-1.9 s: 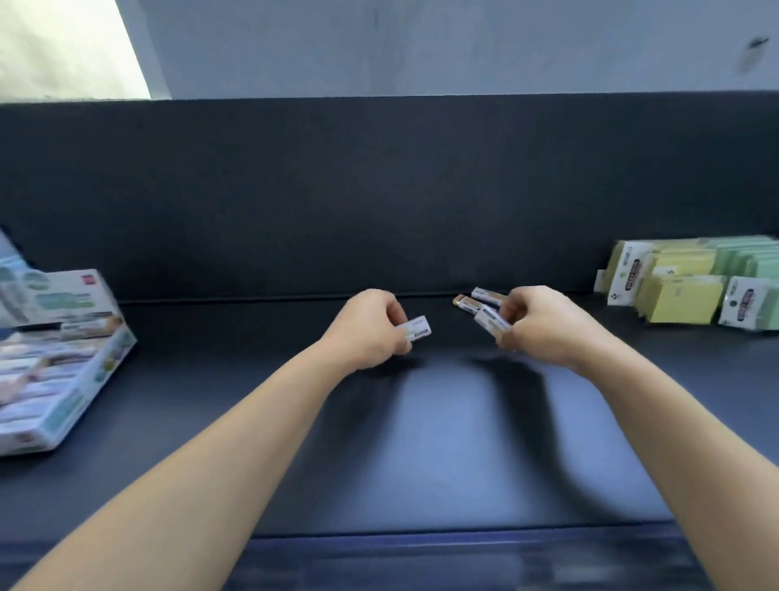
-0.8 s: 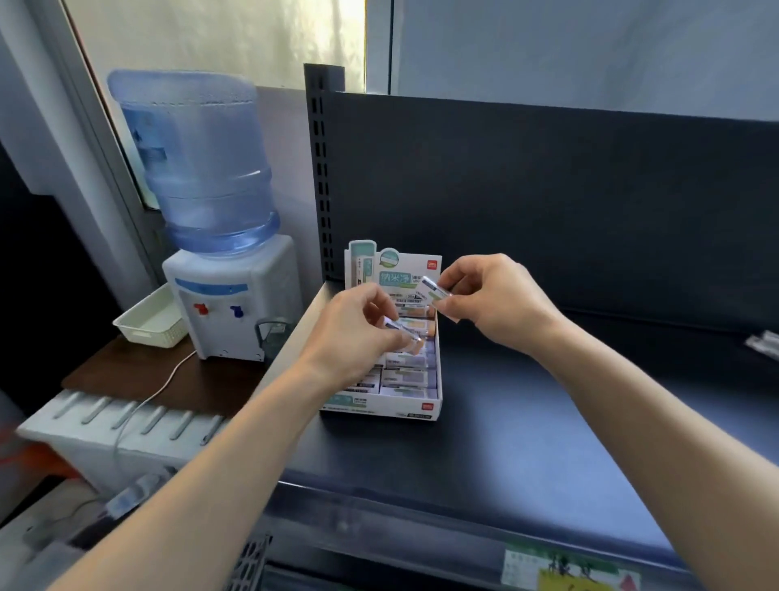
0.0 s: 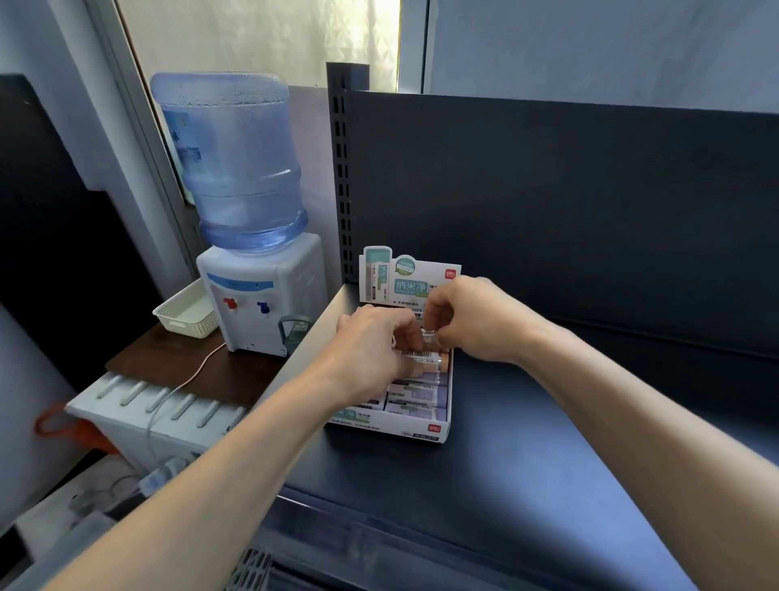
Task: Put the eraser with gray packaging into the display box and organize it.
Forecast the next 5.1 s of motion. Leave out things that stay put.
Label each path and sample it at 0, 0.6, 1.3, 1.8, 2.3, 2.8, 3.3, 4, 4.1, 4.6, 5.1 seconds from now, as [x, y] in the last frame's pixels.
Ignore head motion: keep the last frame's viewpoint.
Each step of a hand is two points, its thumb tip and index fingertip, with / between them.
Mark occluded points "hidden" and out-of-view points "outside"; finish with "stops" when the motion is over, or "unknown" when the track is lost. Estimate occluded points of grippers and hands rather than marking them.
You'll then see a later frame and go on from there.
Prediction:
gray and orange wrapped eraser: outside outside outside outside outside [709, 352] [396, 327] [424, 403] [422, 403] [424, 402] [417, 403]
gray and orange wrapped eraser: outside outside outside outside outside [718, 318] [459, 314] [424, 355] [423, 357] [422, 367] [422, 377]
left hand: [428, 369]/[424, 351] [424, 339]/[428, 323] outside outside outside [711, 364]/[727, 361] [402, 344]/[407, 315] [427, 399]/[424, 393] [425, 397]/[428, 395] [425, 410]/[428, 398] [416, 403]/[419, 393]
right hand: [434, 334]/[427, 332] [482, 305]/[472, 310] outside outside outside [740, 325]/[737, 327] [462, 323]/[456, 311] [423, 371]/[425, 355] [423, 371]/[422, 356] [420, 379]/[415, 362] [425, 372]/[415, 376]

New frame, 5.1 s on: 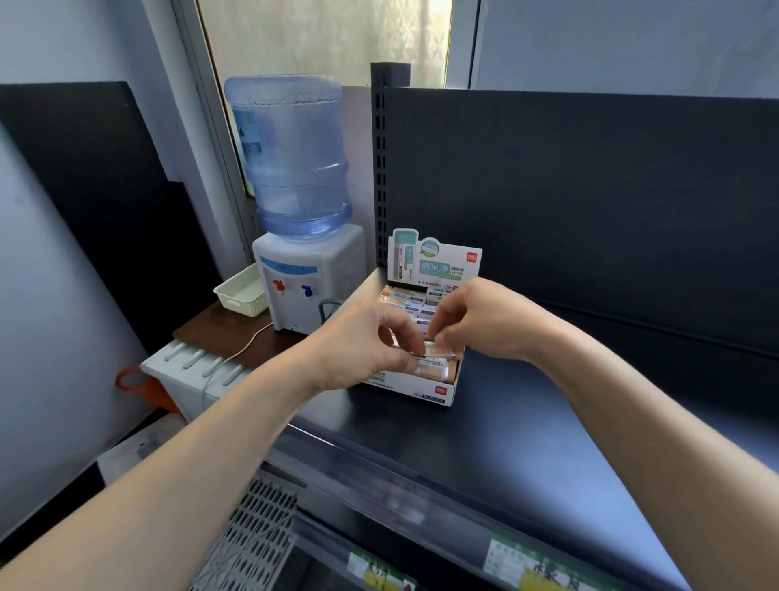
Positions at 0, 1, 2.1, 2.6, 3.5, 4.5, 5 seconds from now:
left hand: [426, 365]/[428, 356] [405, 287]/[417, 286] [429, 302]/[435, 302] [445, 316]/[444, 319] [410, 259]/[428, 258] [424, 283]/[440, 279] [436, 287]/[441, 286]
right hand: [438, 342]/[427, 343] [471, 293]/[468, 300] [461, 305]/[449, 306] [476, 298]/[466, 306] [474, 275]/[469, 271] [471, 293]/[463, 286] [470, 293]/[465, 289]

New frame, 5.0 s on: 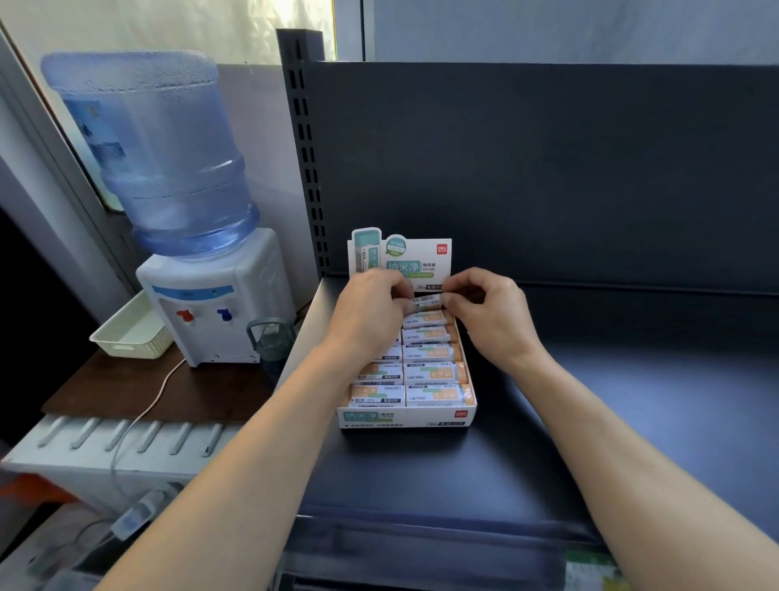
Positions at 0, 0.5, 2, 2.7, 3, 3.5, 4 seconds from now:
left hand: [410, 293]/[413, 290] [404, 293]/[411, 296] [331, 311]/[350, 285] [379, 334]/[369, 302] [388, 363]/[372, 307] [372, 333]/[361, 302] [403, 354]/[422, 354]
right hand: [447, 292]/[441, 288] [448, 290]/[440, 287] [405, 302]/[395, 294] [416, 332]/[431, 303] [421, 356]/[440, 322] [470, 325]/[484, 317] [457, 358]/[461, 368]

